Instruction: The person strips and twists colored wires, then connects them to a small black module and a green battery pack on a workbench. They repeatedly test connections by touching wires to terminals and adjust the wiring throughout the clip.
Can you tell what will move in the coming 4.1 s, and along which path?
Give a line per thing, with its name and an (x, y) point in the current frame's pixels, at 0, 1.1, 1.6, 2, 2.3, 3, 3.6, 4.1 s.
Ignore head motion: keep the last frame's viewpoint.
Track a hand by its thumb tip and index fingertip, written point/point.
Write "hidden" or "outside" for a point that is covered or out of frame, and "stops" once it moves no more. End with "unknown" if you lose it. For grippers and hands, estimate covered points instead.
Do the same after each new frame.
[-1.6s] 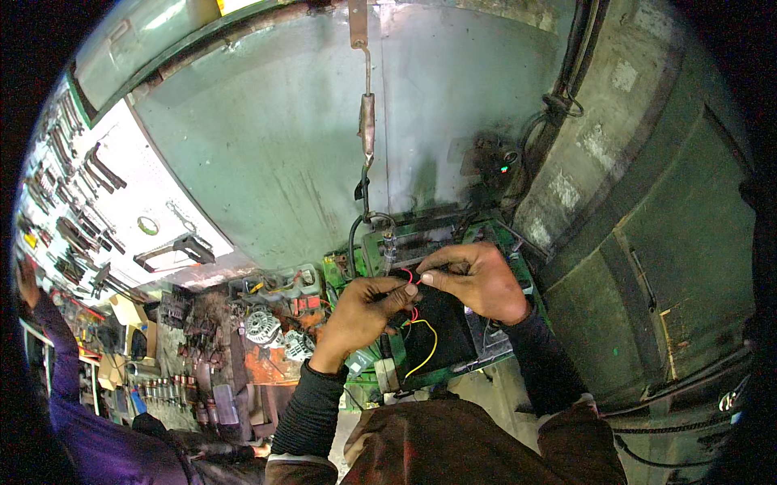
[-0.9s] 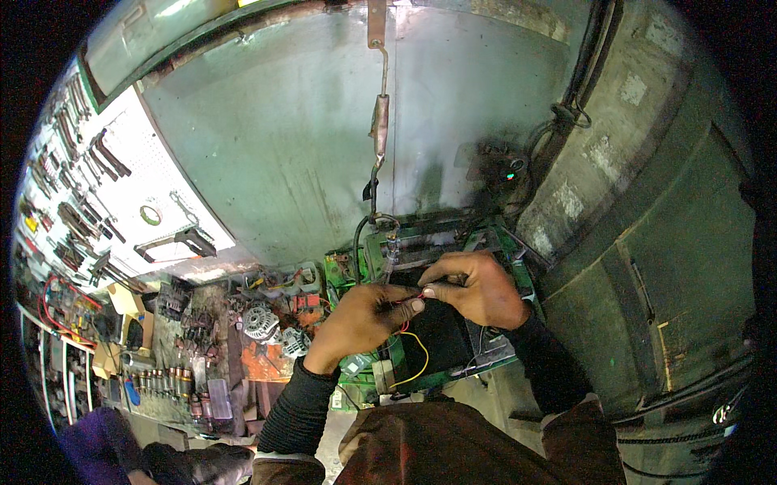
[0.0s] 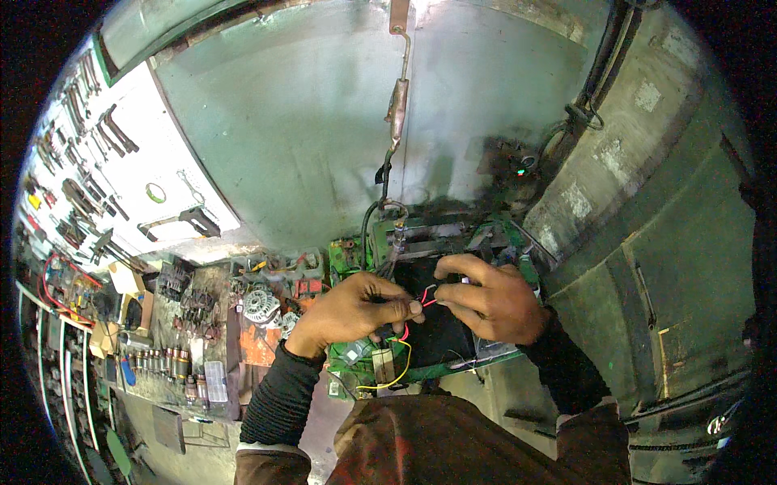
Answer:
black relay module with red and yellow wires: (395, 339) (400, 340) (399, 340) (406, 340) (404, 343) (388, 288) (394, 284) (403, 282)
test light probe with thin lead: (488, 354) (479, 360) (470, 361) (474, 360) (471, 361) (501, 339) (485, 353) hidden
left hand: (412, 314)/(413, 319) (408, 317)/(414, 305) (408, 314)/(413, 307) (411, 316)/(415, 308) (413, 318)/(418, 313) (368, 256)/(384, 261) (367, 260)/(387, 260) (377, 258)/(391, 264)
right hand: (448, 308)/(439, 295) (441, 306)/(438, 294) (452, 311)/(438, 292) (445, 309)/(445, 310) (448, 316)/(437, 300) (512, 315)/(500, 296) (445, 311)/(436, 276) (453, 300)/(448, 279)

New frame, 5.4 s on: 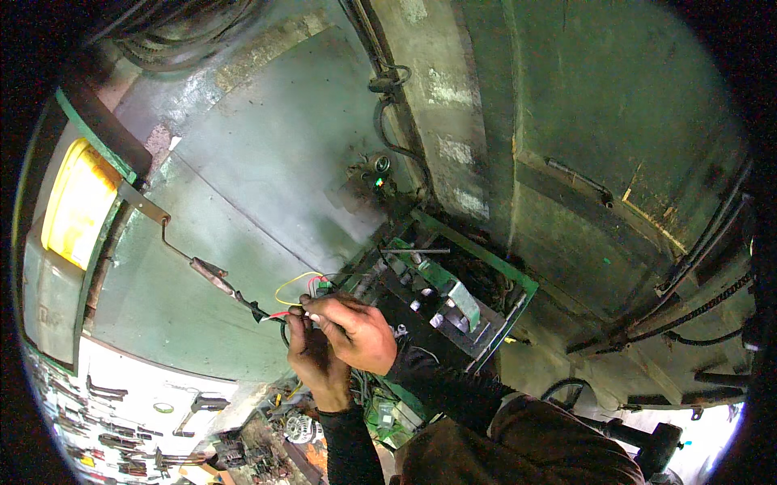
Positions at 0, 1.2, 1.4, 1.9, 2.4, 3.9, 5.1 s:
black relay module with red and yellow wires: (316, 295) (309, 284) (305, 279) (300, 281) (301, 287) (308, 277) (313, 274)
test light probe with thin lead: (391, 331) (400, 311) (400, 311) (398, 306) (395, 313) (335, 291) (342, 283)
left hand: (286, 321)/(299, 303) (266, 284)/(275, 277) (262, 285)/(267, 276) (256, 292)/(260, 281) (255, 293)/(257, 281) (253, 288)/(259, 280) (257, 285)/(263, 277)
right hand: (322, 322)/(307, 306) (332, 304)/(318, 288) (330, 301)/(315, 287) (328, 308)/(314, 296) (324, 303)/(310, 286) (323, 289)/(318, 277) (329, 283)/(328, 276)

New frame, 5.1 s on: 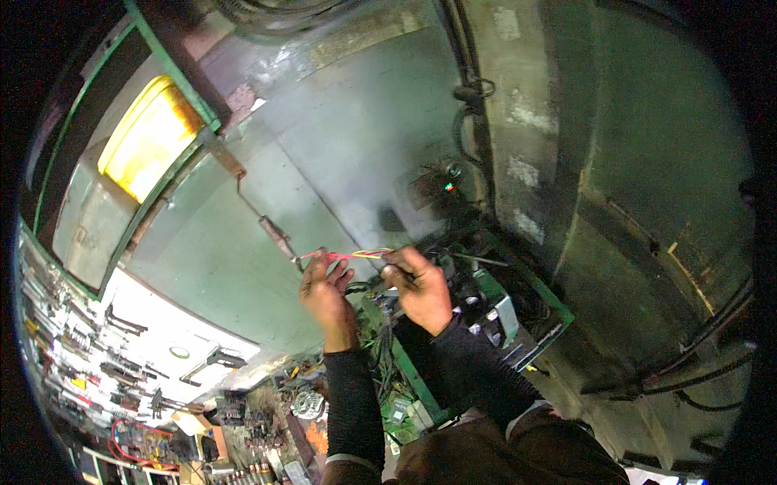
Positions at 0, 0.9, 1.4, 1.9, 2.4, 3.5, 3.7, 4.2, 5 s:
black relay module with red and yellow wires: (374, 258) (376, 261) (374, 262) (397, 289) (395, 291) (381, 271) (376, 271) (373, 259) (372, 260)
test light probe with thin lead: (401, 273) (404, 273) (409, 273) (421, 298) (420, 302) (446, 330) (444, 322) (445, 311) (396, 282)
left hand: (316, 256)/(323, 250) (317, 256)/(321, 251) (322, 257)/(328, 254) (381, 294)/(381, 280) (395, 307)/(377, 280) (341, 297)/(345, 286) (325, 276)/(334, 270) (322, 256)/(326, 255) (324, 256)/(328, 254)
right hand: (388, 270)/(388, 263) (387, 271)/(386, 265) (391, 268)/(392, 263) (407, 260)/(410, 252) (407, 264)/(410, 253) (382, 295)/(377, 277) (379, 297)/(372, 276) (383, 276)/(378, 261) (384, 275)/(381, 260)

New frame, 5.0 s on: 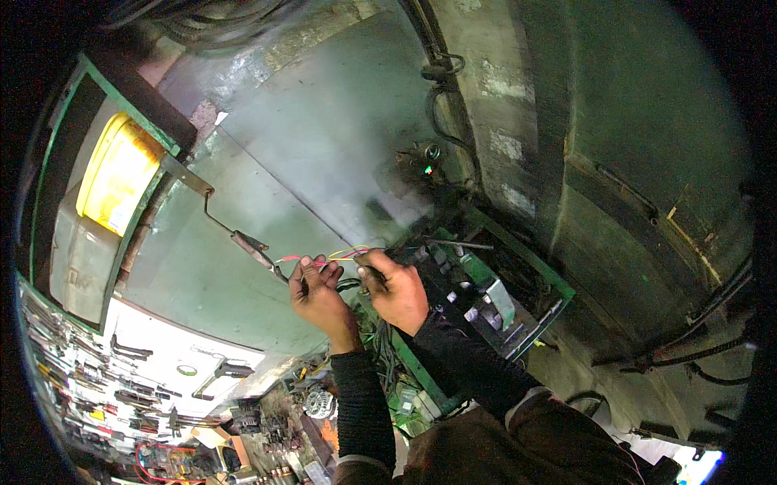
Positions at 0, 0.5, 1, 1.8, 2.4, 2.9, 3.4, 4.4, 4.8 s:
black relay module with red and yellow wires: (352, 258) (346, 259) (344, 263) (343, 274) (335, 321) (325, 357) (321, 407) (306, 433) (318, 435)
test light probe with thin lead: (379, 278) (430, 309) (433, 312) (432, 313) (418, 359) (450, 362) (440, 365) hidden hidden
left hand: (303, 261)/(309, 258) (305, 262)/(305, 259) (301, 264)/(305, 260) (296, 284)/(306, 280) (319, 331)/(326, 330) (302, 358)/(311, 358) (291, 403)/(297, 396) (283, 430)/(289, 426) (291, 430)/(296, 426)
right hand: (366, 272)/(360, 258) (364, 273)/(358, 258) (362, 279)/(354, 260) (352, 312)/(337, 294) (331, 360)/(317, 333) (431, 335)/(426, 331) (419, 336)/(416, 337) (331, 452)/(307, 428) (335, 447)/(307, 421)

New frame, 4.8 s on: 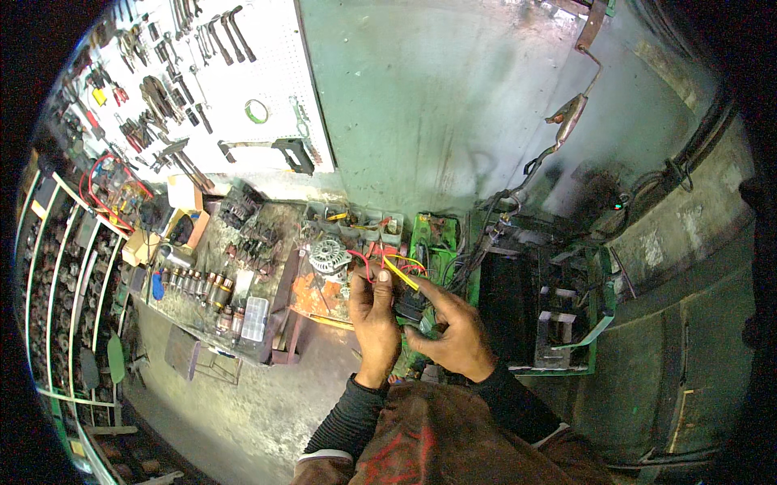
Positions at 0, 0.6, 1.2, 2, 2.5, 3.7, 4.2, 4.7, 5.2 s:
black relay module with red and yellow wires: (409, 304) (416, 308) (403, 315) (370, 330) (390, 365) (261, 443) (207, 390) (214, 350) (238, 323)
left hand: (383, 273)/(387, 274) (387, 275)/(393, 273) (376, 278)/(385, 279) (344, 295)/(357, 295) (382, 325)/(396, 331) (239, 427)/(246, 423) (195, 374)/(202, 374) (205, 330)/(212, 335) (227, 303)/(237, 304)
right hand: (411, 331)/(415, 279) (418, 337)/(423, 290) (408, 349)/(414, 302) (472, 321)/(466, 314) (405, 306)/(400, 298) (364, 275)/(363, 278) (372, 278)/(374, 275) (375, 284)/(377, 283) outside/(190, 468)

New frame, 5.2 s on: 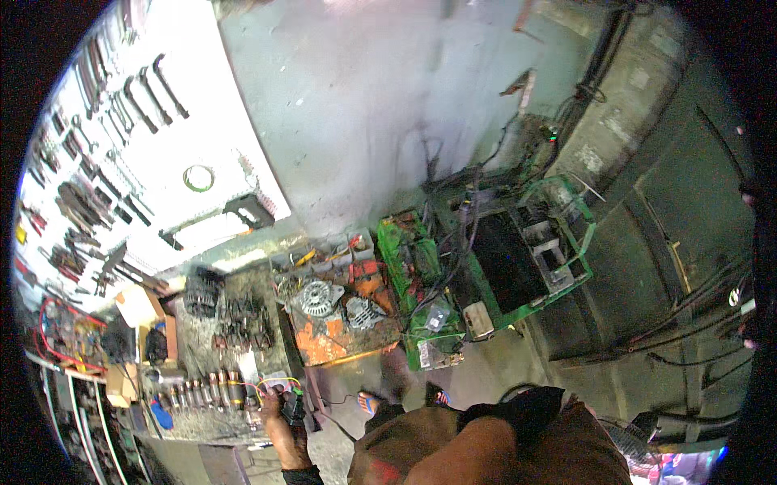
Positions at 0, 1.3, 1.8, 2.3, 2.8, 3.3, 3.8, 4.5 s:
black relay module with red and yellow wires: (290, 406) (435, 347) (479, 389) (471, 415) (486, 401) (493, 391) (500, 393) (493, 385)
small switch with red wire leads: hidden hidden (493, 335) (491, 343) (486, 337) (507, 342) (511, 343) (500, 334)
left hand: (268, 393)/(277, 389) (421, 329)/(426, 327) (475, 353)/(478, 358) (486, 380)/(482, 380) (498, 359)/(496, 357) (504, 355)/(498, 346) (510, 352)/(503, 343) (494, 352)/(493, 347)
right hand: outside (490, 368)/(481, 352) (501, 333)/(491, 323) (510, 352)/(501, 351) (509, 348)/(501, 342) (518, 340)/(513, 332) stops

